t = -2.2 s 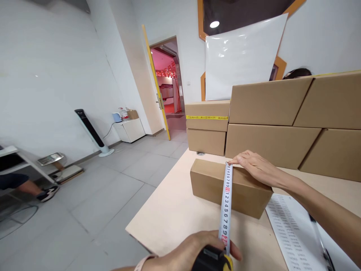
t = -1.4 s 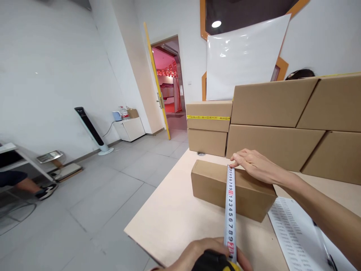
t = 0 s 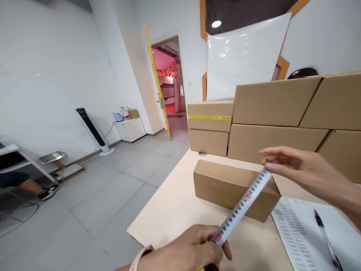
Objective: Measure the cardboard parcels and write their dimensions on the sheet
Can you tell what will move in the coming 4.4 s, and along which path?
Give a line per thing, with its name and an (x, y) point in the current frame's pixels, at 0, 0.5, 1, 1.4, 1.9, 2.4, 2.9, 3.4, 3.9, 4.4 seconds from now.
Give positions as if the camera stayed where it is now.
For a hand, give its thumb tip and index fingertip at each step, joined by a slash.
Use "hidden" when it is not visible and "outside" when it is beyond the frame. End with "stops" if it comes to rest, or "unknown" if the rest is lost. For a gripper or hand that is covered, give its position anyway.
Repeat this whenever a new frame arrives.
yellow and black tape measure: (210, 266) (209, 266) (202, 232) (203, 229) (203, 223) stops
black and clear pen: (328, 239) (328, 239) (329, 237) outside outside outside outside (358, 232) stops
left hand: (221, 255)/(231, 260) outside/(236, 253) (224, 229)/(221, 220) (225, 218)/(217, 213) outside outside/(318, 249) outside/(317, 250) outside/(316, 254) outside/(315, 252) outside/(316, 250)

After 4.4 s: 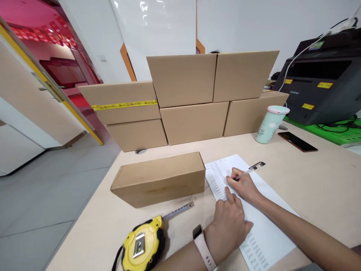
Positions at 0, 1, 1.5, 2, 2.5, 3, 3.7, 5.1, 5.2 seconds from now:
small cardboard parcel with shipping label: (160, 178) (160, 178) (160, 178) (160, 178) (160, 178) (160, 178) (160, 178) (166, 190) (166, 188)
yellow and black tape measure: (143, 245) (143, 245) (143, 245) (143, 245) (143, 245) (143, 245) (143, 245) outside outside
black and clear pen: (248, 171) (249, 170) (249, 170) (249, 170) (250, 169) (249, 169) (255, 169) (234, 196) (234, 196)
left hand: (251, 223)/(234, 195) (252, 224)/(235, 195) (252, 224)/(234, 195) (252, 223)/(234, 194) (252, 224)/(234, 194) (252, 224)/(234, 195) (252, 224)/(234, 194) outside/(143, 237) outside/(128, 256)
right hand: (228, 178)/(237, 181) (229, 177)/(238, 181) (229, 177)/(237, 180) (230, 177)/(238, 180) (231, 176)/(238, 179) (231, 177)/(238, 180) (231, 172)/(238, 177) (181, 183)/(177, 159) (176, 184)/(172, 161)

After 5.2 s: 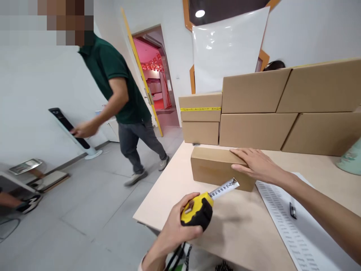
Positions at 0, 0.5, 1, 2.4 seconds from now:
small cardboard parcel with shipping label: (223, 168) (221, 194) (224, 193) (224, 193)
yellow and black tape measure: (197, 212) (178, 190) (198, 194) (167, 176)
left hand: (201, 228)/(199, 193) (174, 189)/(183, 178) (202, 189)/(206, 184) (168, 165)/(171, 173)
right hand: (233, 166)/(230, 151) (250, 220)/(233, 216) (249, 202)/(243, 188) (261, 197)/(254, 193)

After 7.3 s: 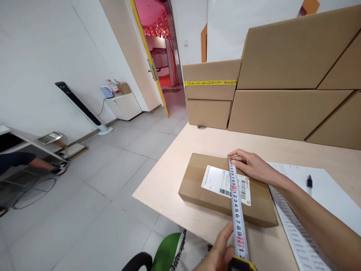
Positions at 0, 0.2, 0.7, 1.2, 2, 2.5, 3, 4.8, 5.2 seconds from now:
small cardboard parcel with shipping label: (227, 188) (227, 188) (227, 188) (227, 188) (227, 188) (227, 188) (227, 188) (232, 186) (234, 169)
yellow and black tape measure: (241, 266) (231, 256) (226, 255) (227, 255) (228, 255) (229, 256) (228, 256) (162, 204) (173, 161)

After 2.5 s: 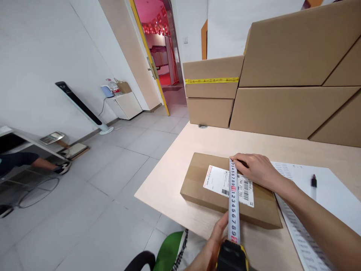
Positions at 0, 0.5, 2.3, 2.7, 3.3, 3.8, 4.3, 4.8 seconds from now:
small cardboard parcel with shipping label: (229, 189) (229, 189) (235, 187) (238, 169) (234, 152) stops
yellow and black tape measure: (232, 257) (232, 258) (165, 206) (175, 161) (207, 210) (202, 194) (201, 195) (202, 200)
left hand: (234, 246)/(234, 208) (237, 246)/(235, 209) (149, 203)/(165, 169) (167, 149)/(172, 137) (195, 203)/(223, 173) (197, 172)/(223, 167) (198, 172)/(224, 164) (195, 178)/(224, 168)

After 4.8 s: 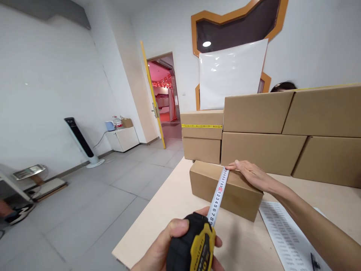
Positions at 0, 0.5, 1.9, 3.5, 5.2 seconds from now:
yellow and black tape measure: (192, 244) (192, 244) (196, 248) outside (180, 226)
left hand: (186, 218)/(213, 207) (187, 218)/(213, 206) (190, 218)/(211, 213) outside/(206, 232) (190, 174)/(195, 178)
right hand: (235, 163)/(225, 169) (235, 162)/(225, 168) (233, 162)/(226, 168) (286, 229)/(269, 209) (259, 186)/(254, 182)

